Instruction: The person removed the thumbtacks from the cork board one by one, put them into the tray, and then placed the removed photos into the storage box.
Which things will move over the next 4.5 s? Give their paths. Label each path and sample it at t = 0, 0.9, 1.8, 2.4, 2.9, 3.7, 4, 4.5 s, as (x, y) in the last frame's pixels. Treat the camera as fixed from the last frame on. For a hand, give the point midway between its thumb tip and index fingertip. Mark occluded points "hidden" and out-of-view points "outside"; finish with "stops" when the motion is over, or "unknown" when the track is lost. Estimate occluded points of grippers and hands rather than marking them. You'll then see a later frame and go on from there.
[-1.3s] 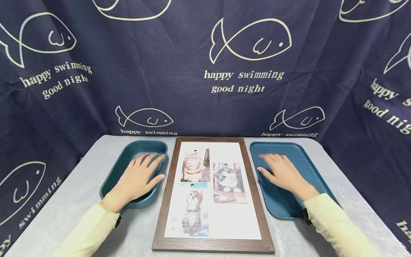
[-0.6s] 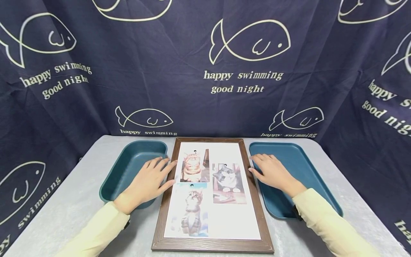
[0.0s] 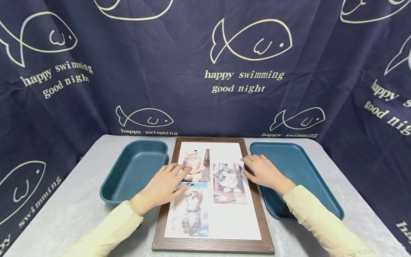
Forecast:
left hand: (193, 178) (210, 184) (221, 185) (223, 187) stops
right hand: (246, 166) (236, 167) (229, 167) stops

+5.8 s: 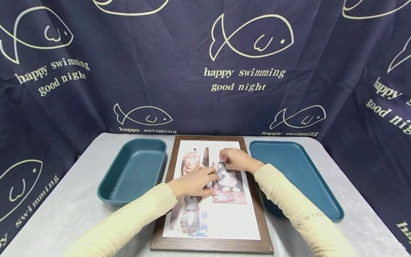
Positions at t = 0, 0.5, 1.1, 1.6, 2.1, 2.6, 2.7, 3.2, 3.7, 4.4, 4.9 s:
small black thumbtack: (225, 161) (229, 159) (242, 156) (254, 156) (262, 156) (263, 158) (263, 158) (263, 160) (263, 162) hidden hidden
right hand: (228, 164) (233, 160) (246, 158) (259, 157) (266, 157) (268, 159) (268, 159) (269, 160) (268, 160) (255, 156) (247, 159)

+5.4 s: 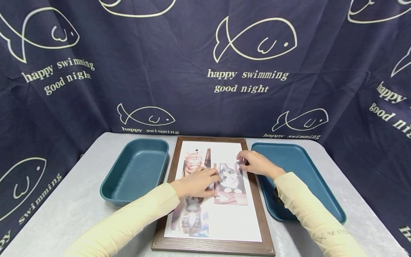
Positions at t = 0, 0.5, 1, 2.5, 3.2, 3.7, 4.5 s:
left hand: (223, 188) (223, 189) (223, 186) (184, 161) (162, 154) (148, 151) (126, 149)

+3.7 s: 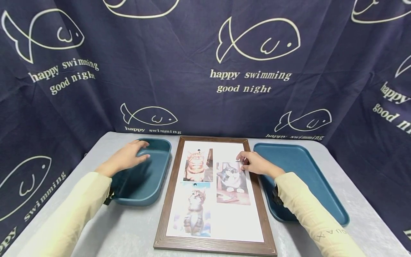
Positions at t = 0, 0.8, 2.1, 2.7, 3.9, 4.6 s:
gray and white cat photo: (232, 182) (232, 181) (236, 175) (229, 172) (202, 170) (179, 169)
left hand: (151, 151) (130, 149) (126, 156) stops
right hand: (243, 165) (244, 162) (248, 154) (243, 151) (214, 150) (194, 148)

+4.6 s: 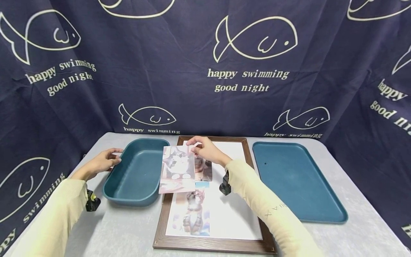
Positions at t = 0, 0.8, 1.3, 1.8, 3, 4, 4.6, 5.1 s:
gray and white cat photo: (178, 168) (155, 167) (150, 170) (149, 175) stops
left hand: (125, 157) (125, 156) (125, 156) (125, 157) (125, 156) (126, 149) (144, 146) (161, 147)
right hand: (193, 148) (174, 146) (166, 150) (163, 152) (162, 153) (184, 149) (197, 149) (202, 149)

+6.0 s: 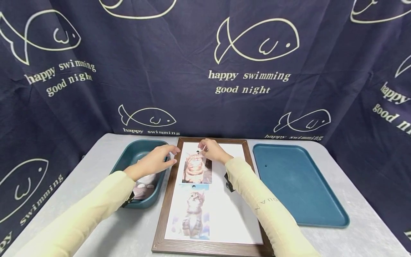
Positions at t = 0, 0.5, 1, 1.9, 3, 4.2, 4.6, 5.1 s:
left hand: (181, 157) (188, 162) (191, 168) (194, 173) (193, 177) stops

